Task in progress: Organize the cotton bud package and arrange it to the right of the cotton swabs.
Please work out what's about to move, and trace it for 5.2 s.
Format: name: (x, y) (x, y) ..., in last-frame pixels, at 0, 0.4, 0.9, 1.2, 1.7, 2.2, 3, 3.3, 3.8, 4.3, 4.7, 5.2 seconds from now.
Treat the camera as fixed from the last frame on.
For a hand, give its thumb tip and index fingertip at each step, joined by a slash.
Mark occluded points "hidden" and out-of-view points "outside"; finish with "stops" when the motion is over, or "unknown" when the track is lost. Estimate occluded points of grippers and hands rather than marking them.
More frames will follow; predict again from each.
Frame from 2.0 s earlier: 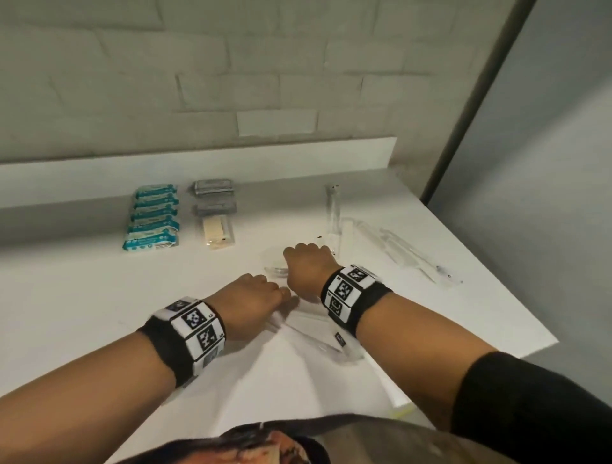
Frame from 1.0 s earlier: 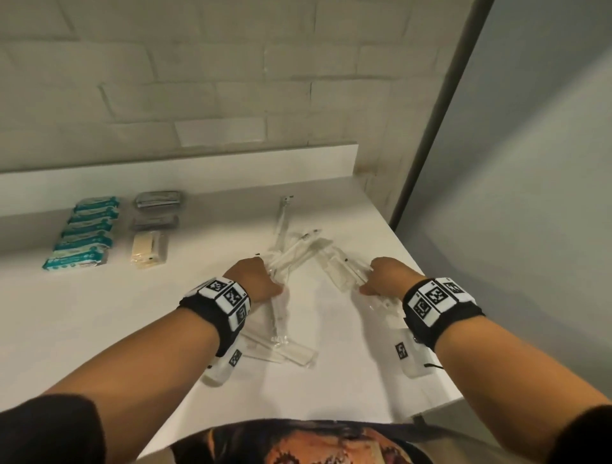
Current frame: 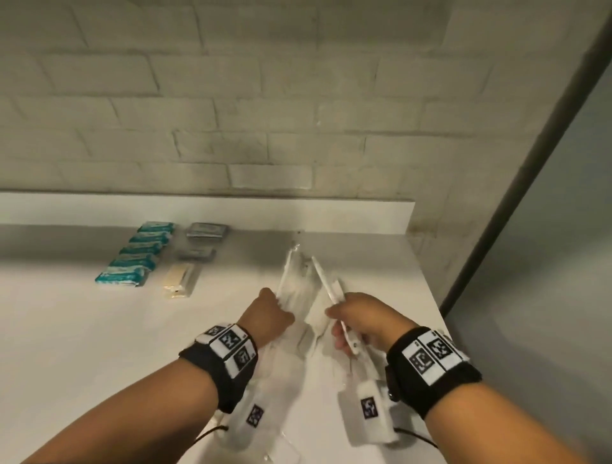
long clear cotton bud packet: (289, 276) (256, 236) (245, 249) (239, 259) (246, 282) (243, 254) (243, 239) stops
long clear cotton bud packet: (301, 292) (259, 281) hidden hidden hidden hidden (250, 236) stops
long clear cotton bud packet: (298, 239) (298, 239) (298, 239) (298, 239) (298, 239) (298, 239) (265, 232) (257, 233) (201, 215) stops
long clear cotton bud packet: (331, 297) (304, 267) (268, 260) (269, 263) (269, 263) (269, 263) hidden hidden hidden (278, 235) (232, 210) (239, 240)
long clear cotton bud packet: (339, 298) (307, 285) (294, 252) stops
left hand: (288, 315)/(275, 305) (270, 262)/(248, 263) (251, 289)/(250, 281) (247, 300)/(233, 282) (228, 284)/(226, 267) (237, 299)/(246, 266) (262, 288)/(264, 252) (264, 286)/(264, 254) (264, 286)/(264, 255) (264, 287)/(275, 256) (264, 286)/(273, 258) (265, 287)/(274, 262)
right hand: (330, 315)/(332, 317) (290, 256)/(310, 262) (257, 308)/(267, 280) (253, 307)/(268, 276) (258, 315)/(271, 284) (271, 296)/(265, 280) (283, 257)/(289, 244) (296, 271)/(298, 272) (291, 259)/(294, 258) (307, 263)/(310, 264) (290, 226)/(287, 223) (265, 250)/(281, 253)

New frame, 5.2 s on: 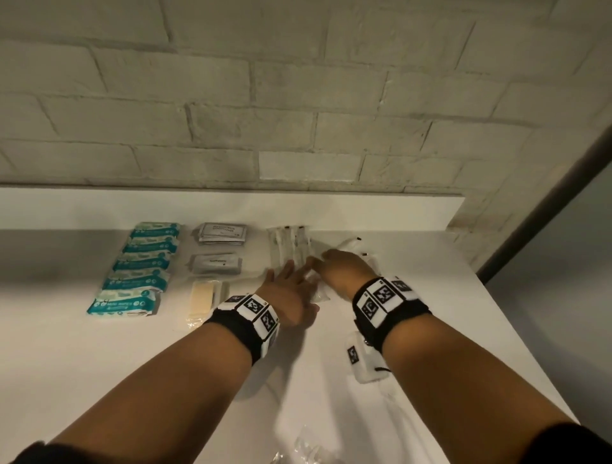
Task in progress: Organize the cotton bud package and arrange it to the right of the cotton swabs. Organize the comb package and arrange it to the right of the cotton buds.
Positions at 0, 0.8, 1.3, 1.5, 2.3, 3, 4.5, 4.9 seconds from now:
long clear cotton bud packet: (361, 249) (357, 267) (355, 277) (352, 269) (369, 274) (335, 265) (331, 257) (331, 257)
white comb in clear wrapper: hidden hidden (453, 404) (453, 404) (453, 404) hidden (453, 396) (468, 402)
left hand: (317, 306)/(320, 272) (321, 302)/(327, 261) (337, 301)/(339, 270) (337, 301)/(337, 271) (337, 302)/(338, 271) (330, 309)/(328, 272) outside/(368, 462) (366, 456)/(355, 432)
right hand: (312, 260)/(324, 260) (360, 259)/(359, 250) (360, 271)/(346, 269) (365, 260)/(356, 254) (390, 255)/(389, 254) (349, 262)/(341, 260) (458, 406)/(480, 398) (493, 433)/(493, 434)

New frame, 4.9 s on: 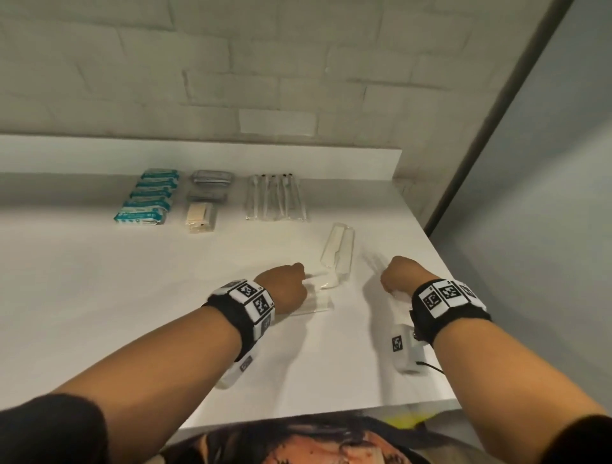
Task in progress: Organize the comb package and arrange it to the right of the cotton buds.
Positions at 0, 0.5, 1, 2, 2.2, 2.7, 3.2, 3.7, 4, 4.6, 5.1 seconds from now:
white comb in clear wrapper: (316, 282) (304, 286) (290, 273) (293, 273) (296, 266) (350, 212) (353, 197) (337, 191) (328, 187) stops
white comb in clear wrapper: (313, 304) (313, 304) (293, 277) (285, 271) (284, 267) (362, 211) (379, 167) (365, 181) (357, 181) (350, 181) (361, 164)
white comb in clear wrapper: (333, 245) (333, 245) (333, 245) (321, 243) (339, 239) (362, 272) stops
white comb in clear wrapper: (346, 251) (346, 251) (323, 252) (319, 247) (335, 246) (366, 275) stops
white comb in clear wrapper: (379, 268) (335, 255) (324, 261) (325, 252) (358, 270) (378, 272) stops
left hand: (303, 286)/(299, 280) (309, 320)/(286, 292) (284, 294)/(267, 285) (285, 294)/(278, 282) (290, 278)/(282, 262) (350, 217)/(348, 218) (343, 180)/(346, 185) (358, 213)/(345, 205) (339, 215)/(332, 206) (332, 214)/(327, 211) (335, 214)/(328, 204)
right hand: (391, 282)/(393, 285) (355, 268)/(344, 254) (344, 261)/(338, 253) (328, 258)/(339, 246) (344, 258)/(355, 242) (365, 207)/(366, 200) (382, 175)/(374, 173) (367, 216)/(360, 203) (355, 218)/(350, 202) (345, 216)/(341, 196) (356, 239)/(356, 204)

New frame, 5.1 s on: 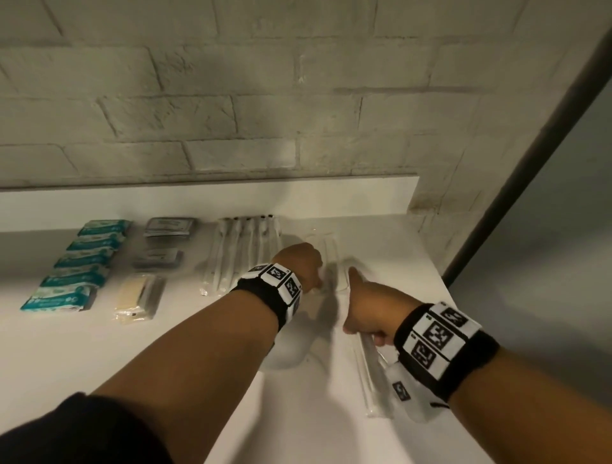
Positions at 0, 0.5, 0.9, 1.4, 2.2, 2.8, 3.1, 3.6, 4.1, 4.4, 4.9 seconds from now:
white comb in clear wrapper: (311, 239) (312, 236) (315, 235) (323, 244) stops
white comb in clear wrapper: (369, 368) (373, 285) (368, 276) (364, 245) stops
white comb in clear wrapper: (368, 381) (368, 381) (368, 381) (368, 381) (386, 268) (383, 265) (387, 253) stops
white comb in clear wrapper: (386, 376) (386, 376) (386, 376) (386, 376) (386, 376) (386, 376) (380, 369) (397, 317) (409, 253) (406, 251) (411, 255)
left hand: (324, 281)/(317, 262) (321, 276)/(319, 254) (345, 280)/(336, 263) (340, 282)/(335, 274) (344, 274)/(340, 259) (372, 282)/(364, 261) (360, 271)/(360, 269) (350, 268)/(364, 258) (355, 265)/(365, 259) (377, 260)/(373, 253) (397, 278)/(389, 257)
right hand: (351, 327)/(354, 266) (375, 292)/(359, 267) (368, 279)/(359, 251) (342, 301)/(350, 281) (407, 273)/(409, 271) (392, 286)/(377, 260) (347, 332)/(362, 313) (385, 294)/(386, 294) (434, 272)/(418, 257) (421, 270)/(405, 249) (420, 277)/(410, 268)

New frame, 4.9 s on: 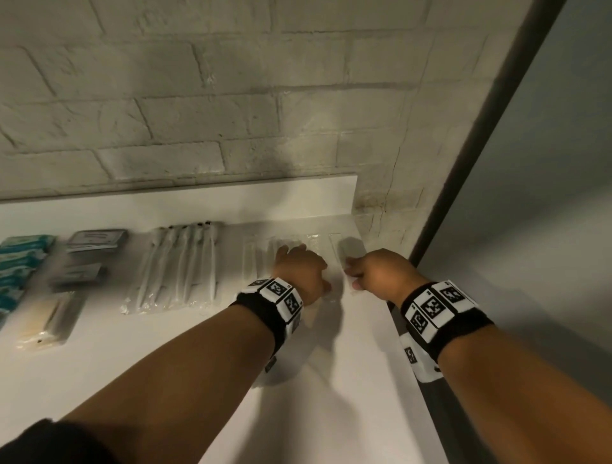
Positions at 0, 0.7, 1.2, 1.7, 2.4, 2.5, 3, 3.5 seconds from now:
white comb in clear wrapper: (251, 258) (251, 258) (251, 258) (251, 258) (243, 249) (242, 248) (244, 252) (245, 253)
white comb in clear wrapper: (317, 249) (321, 254) (315, 252) (321, 252) (302, 247) stops
white comb in clear wrapper: (345, 258) (337, 249) (337, 249) (348, 262) (318, 248) stops
left hand: (331, 283)/(327, 260) (306, 277)/(304, 262) (308, 281)/(308, 264) (331, 286)/(328, 266) (274, 281)/(278, 263) (274, 281)/(277, 264) (248, 282)/(255, 265) (248, 283)/(256, 267)
right hand: (354, 281)/(348, 271) (335, 291)/(327, 283) (330, 288)/(322, 283) (355, 278)/(345, 262) (301, 285)/(289, 275) (302, 284)/(295, 273) (293, 294)/(277, 279) (293, 292)/(277, 278)

